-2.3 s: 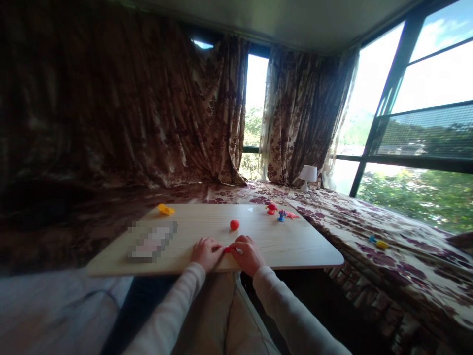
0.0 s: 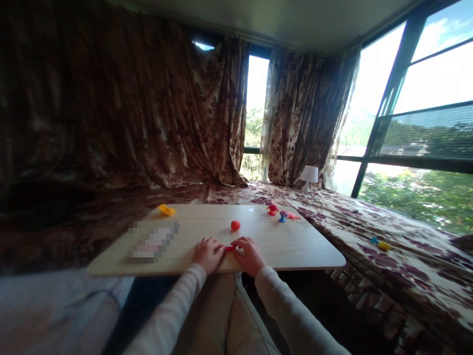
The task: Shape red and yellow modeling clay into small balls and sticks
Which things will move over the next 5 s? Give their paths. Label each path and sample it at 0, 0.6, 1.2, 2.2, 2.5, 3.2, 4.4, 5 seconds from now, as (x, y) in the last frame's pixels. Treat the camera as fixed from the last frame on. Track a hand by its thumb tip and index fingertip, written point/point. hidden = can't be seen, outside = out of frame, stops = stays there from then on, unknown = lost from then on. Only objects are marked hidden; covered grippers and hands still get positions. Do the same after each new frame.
right hand: (236, 250)/(230, 246) (232, 250)/(230, 251) (231, 251)/(230, 252) (230, 251)/(228, 253) (230, 251)/(228, 253) (241, 246)/(231, 242) (236, 245)/(231, 244) (228, 239)/(224, 240)

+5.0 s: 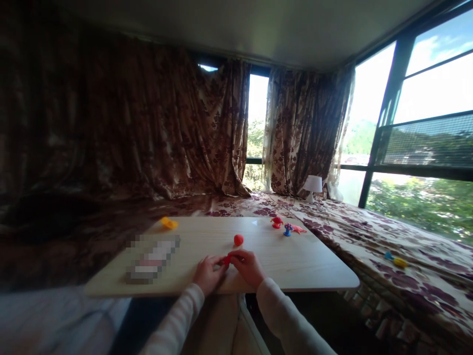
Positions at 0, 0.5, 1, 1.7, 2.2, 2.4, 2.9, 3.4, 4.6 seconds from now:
red clay stick: (225, 260) (222, 262) (222, 268) (220, 268) (218, 266) (217, 267) (219, 265) stops
left hand: (228, 262)/(229, 258) (229, 262)/(227, 262) (219, 266)/(222, 258) (227, 282)/(225, 263) (227, 284)/(226, 260) (200, 262)/(205, 256) (213, 268)/(216, 265) (218, 268)/(219, 268) (219, 269)/(219, 267)
right hand: (231, 256)/(227, 256) (222, 273)/(219, 252) (244, 265)/(239, 259) (245, 264)/(239, 265) (245, 263)/(239, 265) (246, 263)/(240, 266) (230, 265)/(224, 261) (229, 266)/(226, 267) (233, 272)/(217, 265)

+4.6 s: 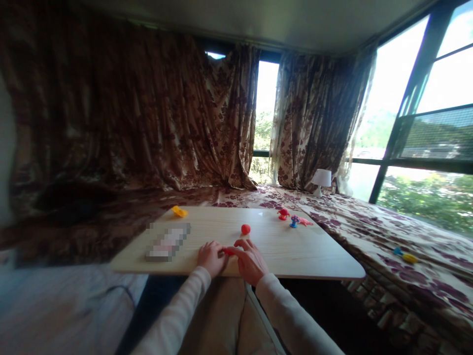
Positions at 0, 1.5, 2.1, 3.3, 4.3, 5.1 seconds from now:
right hand: (241, 257)/(225, 250) (242, 249)/(233, 241) (238, 247)/(235, 250) (239, 250)/(236, 245) (237, 250)/(234, 250) (240, 251)/(236, 252)

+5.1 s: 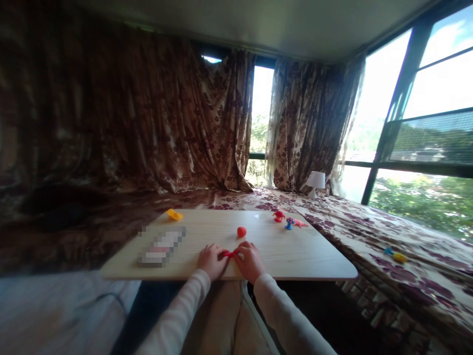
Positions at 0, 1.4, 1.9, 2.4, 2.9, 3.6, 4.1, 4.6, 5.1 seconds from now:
right hand: (236, 254)/(232, 255) (241, 260)/(223, 252) (238, 260)/(221, 257) (245, 256)/(230, 252) (237, 252)/(233, 255) (246, 254)/(235, 249) (246, 254)/(235, 249) (245, 254)/(234, 252) (244, 255)/(233, 255)

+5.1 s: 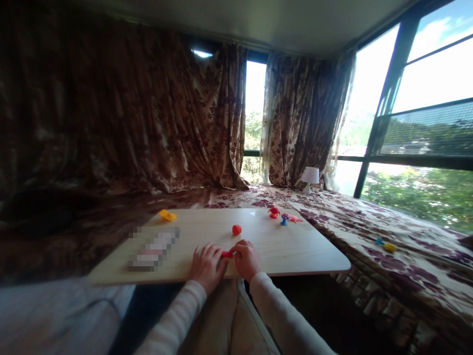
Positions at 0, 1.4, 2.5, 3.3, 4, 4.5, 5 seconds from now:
left hand: (225, 259)/(225, 251) (228, 260)/(232, 253) (225, 255)/(226, 255) (229, 247)/(230, 245) (222, 250)/(224, 249) (224, 254)/(225, 253) (225, 254)/(225, 253)
right hand: (240, 253)/(228, 254) (242, 252)/(232, 250) (242, 249)/(232, 244) (234, 246)/(231, 243) (232, 251)/(228, 248) (233, 252)/(226, 250) (235, 253)/(224, 252)

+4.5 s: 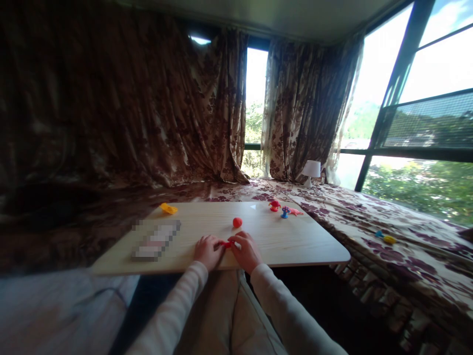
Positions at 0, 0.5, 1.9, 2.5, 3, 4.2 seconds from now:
right hand: (233, 243)/(226, 242) (236, 245)/(224, 244) (233, 243)/(229, 245) (234, 242)/(229, 241) (243, 244)/(231, 241) (230, 245)/(228, 245)

